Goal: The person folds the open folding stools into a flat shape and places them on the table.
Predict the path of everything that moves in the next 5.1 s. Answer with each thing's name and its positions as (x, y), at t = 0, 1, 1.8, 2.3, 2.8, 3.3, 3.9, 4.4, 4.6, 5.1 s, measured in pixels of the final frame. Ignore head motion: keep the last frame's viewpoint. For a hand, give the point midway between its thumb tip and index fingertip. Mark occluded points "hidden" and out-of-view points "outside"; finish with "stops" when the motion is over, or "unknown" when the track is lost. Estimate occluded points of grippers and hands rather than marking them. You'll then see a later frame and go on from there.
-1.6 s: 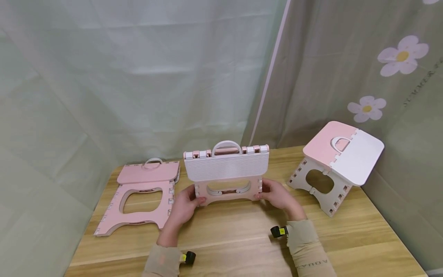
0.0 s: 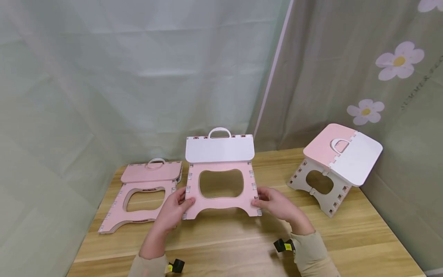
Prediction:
pink and white folding stool: (220, 174) (218, 182) (216, 189) (215, 188) (214, 186) stops
left hand: (185, 193) (183, 199) (183, 204) (180, 199) (185, 202) (185, 204) (189, 205) (190, 205) (190, 200) (194, 191)
right hand: (243, 199) (238, 202) (235, 205) (235, 205) (232, 205) (231, 207) (232, 202) (232, 200) (238, 194) (293, 176)

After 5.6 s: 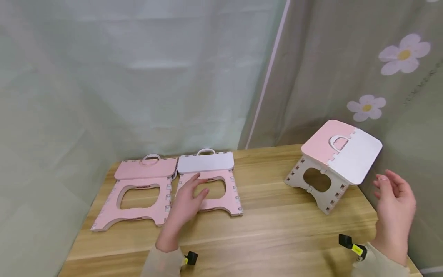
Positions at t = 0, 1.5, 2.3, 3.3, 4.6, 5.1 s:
pink and white folding stool: (334, 162) (305, 166) (297, 172) stops
left hand: (200, 185) (222, 187) (244, 188) (256, 187) (259, 196) (259, 198)

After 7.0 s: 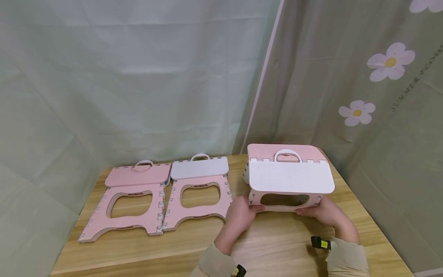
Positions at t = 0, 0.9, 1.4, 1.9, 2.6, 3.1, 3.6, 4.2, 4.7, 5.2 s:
left hand: (253, 204) (253, 206) (253, 206) (253, 207) (253, 209) (248, 202) (245, 191) (247, 195) (249, 200) (248, 200)

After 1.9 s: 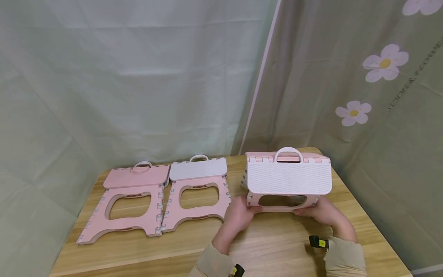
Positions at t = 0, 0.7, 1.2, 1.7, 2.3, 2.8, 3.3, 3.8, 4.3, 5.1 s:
pink and white folding stool: (287, 180) (288, 182) (288, 183) (288, 183) (288, 183) (289, 185) (288, 184) (286, 181) (277, 176) (269, 180)
left hand: (252, 208) (252, 209) (247, 202) (244, 191) (245, 195) (248, 200) (247, 200) (246, 199) (244, 197) (243, 195)
right hand: (289, 201) (288, 201) (293, 200) (293, 198) (293, 197) (293, 195) (293, 196) (293, 200) (293, 195) (292, 187)

